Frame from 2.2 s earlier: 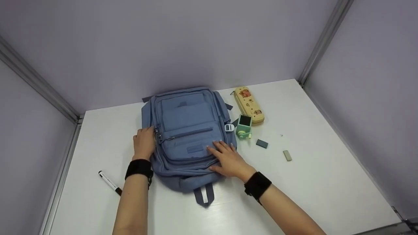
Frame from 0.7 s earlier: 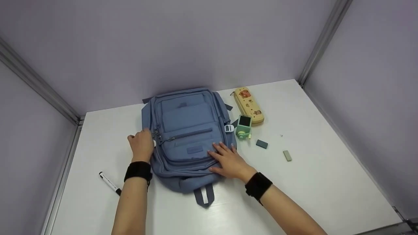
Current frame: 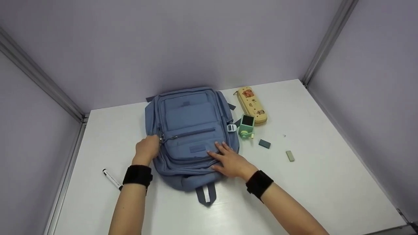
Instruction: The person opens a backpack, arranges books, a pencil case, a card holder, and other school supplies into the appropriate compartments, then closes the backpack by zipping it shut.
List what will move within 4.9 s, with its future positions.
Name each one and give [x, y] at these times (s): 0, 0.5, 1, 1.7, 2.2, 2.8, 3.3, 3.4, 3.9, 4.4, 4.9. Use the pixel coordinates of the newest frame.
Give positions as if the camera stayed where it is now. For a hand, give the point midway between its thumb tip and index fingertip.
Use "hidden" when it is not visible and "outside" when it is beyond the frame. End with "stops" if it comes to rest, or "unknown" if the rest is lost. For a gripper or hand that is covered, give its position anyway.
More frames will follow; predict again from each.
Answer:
left hand: [159, 144] [161, 150] [163, 157] [162, 162] [158, 155] [158, 160] [170, 171] [173, 171] [193, 168] stops

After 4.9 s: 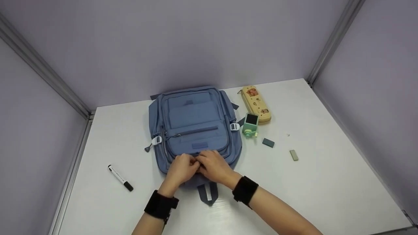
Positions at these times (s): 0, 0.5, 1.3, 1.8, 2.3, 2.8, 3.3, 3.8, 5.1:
left hand: [198, 164] [199, 164] [193, 158] [189, 162] [189, 165] [188, 166] [188, 165] [188, 166] [212, 150]
right hand: [196, 163] [196, 165] [198, 163] [198, 160] [209, 159] [221, 159] [230, 157] [237, 150] [233, 150]

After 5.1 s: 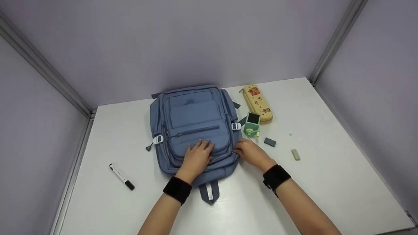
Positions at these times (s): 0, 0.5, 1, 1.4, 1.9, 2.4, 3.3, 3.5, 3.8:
right hand: [235, 149] [237, 147] [239, 136] [238, 134] [240, 138] [239, 133] [240, 126] [238, 122] [235, 119]

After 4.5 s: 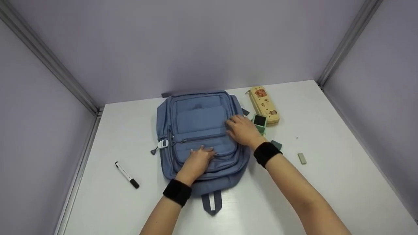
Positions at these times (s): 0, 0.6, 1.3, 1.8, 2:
left hand: [216, 154] [215, 151] [205, 146] [199, 139] unknown
right hand: [227, 125] [220, 151] [224, 135] [230, 127] unknown

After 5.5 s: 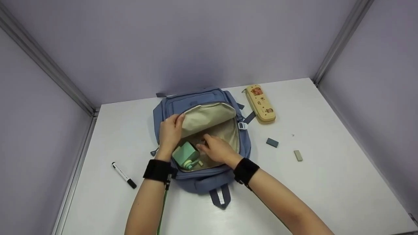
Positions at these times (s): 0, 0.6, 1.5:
right hand: [200, 142] [224, 119] [263, 113]

